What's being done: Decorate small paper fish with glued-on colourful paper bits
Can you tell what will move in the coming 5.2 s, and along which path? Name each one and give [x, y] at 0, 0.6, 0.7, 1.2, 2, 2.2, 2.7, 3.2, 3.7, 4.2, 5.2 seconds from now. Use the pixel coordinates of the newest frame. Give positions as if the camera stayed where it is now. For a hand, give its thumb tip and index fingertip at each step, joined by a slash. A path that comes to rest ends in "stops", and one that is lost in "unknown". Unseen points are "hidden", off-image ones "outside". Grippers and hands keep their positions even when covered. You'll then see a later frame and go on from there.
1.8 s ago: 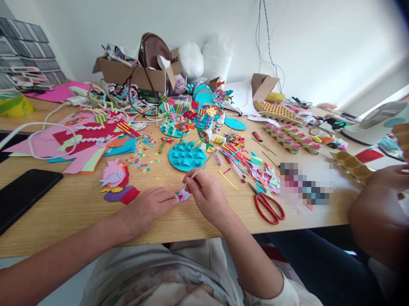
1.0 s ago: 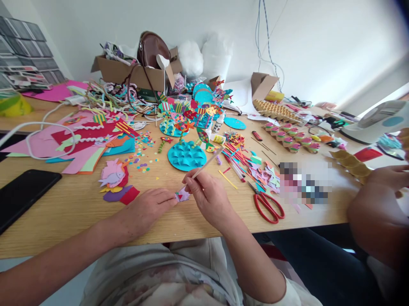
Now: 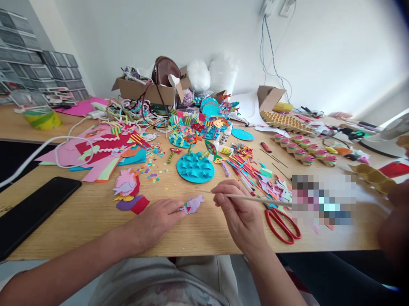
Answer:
long wooden stick: [246, 198] [249, 227] [250, 228] [248, 229] [245, 224] [246, 224] [248, 226] [245, 223] [246, 222] [219, 203] [214, 219]
tiny yellow paper bit: hidden hidden hidden hidden hidden hidden hidden hidden hidden [196, 183] [200, 199]
left hand: [177, 218]/[187, 217] [156, 157]/[158, 160] [155, 154]/[156, 156] [156, 156]/[158, 159] [147, 153]/[152, 155] [150, 156]/[152, 158] [148, 155]/[149, 157] [150, 153]/[148, 153] [160, 154]/[156, 154] [197, 186]/[192, 186] [204, 192]/[197, 204]
right hand: [218, 195]/[210, 195] [233, 208]/[227, 205] [234, 209]/[227, 205] [235, 211]/[228, 207] [235, 212]/[229, 208] [234, 212]/[229, 208] [235, 212]/[229, 208] [235, 212]/[229, 208] [235, 210]/[228, 203] [203, 187]/[198, 188] [205, 206]/[200, 207]

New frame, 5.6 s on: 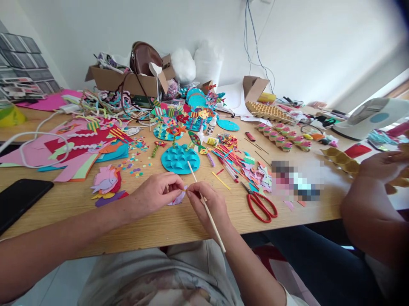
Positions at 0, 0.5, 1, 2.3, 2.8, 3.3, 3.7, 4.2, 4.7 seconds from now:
long wooden stick: [205, 205] [211, 202] [219, 191] [217, 191] stops
left hand: [179, 192]/[182, 193] [176, 198]/[176, 204] [177, 199]/[176, 205] [163, 203]/[171, 209] [164, 205]/[172, 208] [165, 205]/[175, 206] [167, 206]/[175, 206] [168, 206]/[176, 204] [164, 204]/[176, 205]
right hand: [189, 191]/[187, 196] [210, 192]/[197, 182] [228, 184]/[214, 183] [183, 203]/[177, 205] [182, 203]/[177, 206] [182, 203]/[177, 206] [180, 203]/[178, 206] [184, 201]/[180, 202] [217, 197]/[216, 196]

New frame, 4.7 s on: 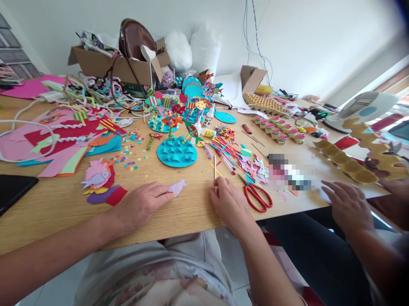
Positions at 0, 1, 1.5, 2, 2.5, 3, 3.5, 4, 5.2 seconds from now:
long wooden stick: [215, 180] [185, 212] [230, 190] [227, 199] [227, 209] [224, 209] [225, 210] [222, 211] [221, 213]
left hand: [162, 198]/[173, 199] [183, 191]/[186, 195] [178, 188]/[182, 193] [160, 200]/[170, 202] [161, 202]/[170, 200] stops
right hand: [214, 190]/[214, 189] [191, 229]/[187, 239] [212, 187]/[204, 178] [207, 194]/[201, 196] [206, 202]/[199, 205] [202, 202]/[196, 206] [204, 202]/[197, 206] [199, 203]/[193, 207] [199, 205]/[192, 209]

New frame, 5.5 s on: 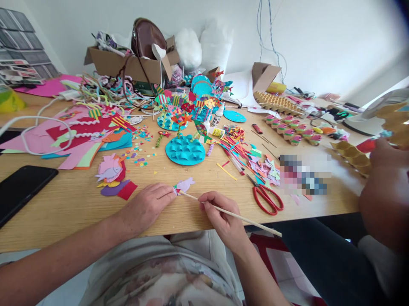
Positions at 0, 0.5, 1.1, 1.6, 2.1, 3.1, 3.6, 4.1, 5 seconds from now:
long wooden stick: [229, 212] [230, 212] [237, 210] [245, 208] [240, 212] [231, 209] [236, 216] [234, 213] [228, 207]
left hand: [170, 199]/[177, 197] [171, 200]/[177, 197] [170, 200]/[177, 197] [167, 197]/[177, 196] [148, 160]/[156, 161] [148, 142]/[147, 139] unknown
right hand: [206, 203]/[199, 206] [207, 203]/[200, 204] [212, 199]/[205, 201] [220, 197]/[212, 198] [220, 194]/[212, 191] [215, 196]/[208, 193] stops

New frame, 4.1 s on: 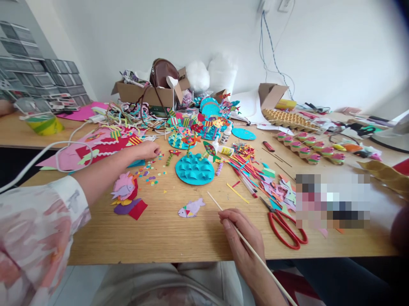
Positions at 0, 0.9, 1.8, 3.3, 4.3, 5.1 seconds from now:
long wooden stick: [247, 244] [240, 235] [241, 236] [237, 227] [226, 211] [211, 195]
left hand: [153, 156]/[155, 158] [150, 153]/[151, 154] [163, 158]/[162, 155] [153, 160]/[157, 160] [156, 160]/[158, 156] [159, 162]/[158, 160]
right hand: [226, 222]/[219, 218] [225, 221]/[218, 218] [225, 222]/[218, 219] [210, 204]/[202, 204] [204, 193]/[195, 193] [190, 186]/[184, 182]

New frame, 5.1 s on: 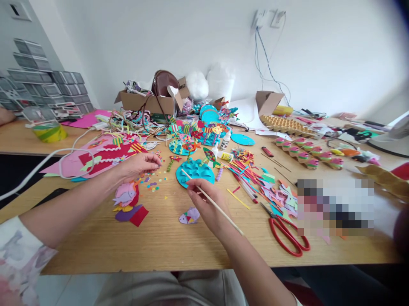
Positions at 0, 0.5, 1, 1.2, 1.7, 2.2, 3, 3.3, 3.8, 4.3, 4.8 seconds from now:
long wooden stick: [212, 201] [201, 190] [193, 188] [193, 188] [192, 187] [192, 187] [184, 196] [185, 203] [196, 204] [209, 203] [222, 207]
tiny blue paper bit: hidden [165, 167] [176, 176] [175, 177] [172, 181] [171, 182] [175, 184] [176, 185] [185, 187] [193, 190] [199, 193]
left hand: [161, 168]/[160, 166] [167, 169]/[164, 167] [176, 180]/[175, 177] [176, 181]/[175, 176] [170, 186]/[169, 182] [171, 183]/[171, 183] [169, 187]/[168, 187] [178, 188]/[175, 189] [188, 190]/[185, 191] [192, 192]/[191, 193] [200, 195]/[196, 198]
right hand: [191, 192]/[185, 188] [184, 181]/[179, 177] [178, 180]/[176, 175] [179, 179]/[175, 177] [175, 180]/[174, 177] [174, 181]/[174, 178] [173, 184]/[171, 182] [177, 188]/[174, 186] [188, 188]/[186, 186] [195, 190]/[196, 186] [201, 193]/[203, 188]

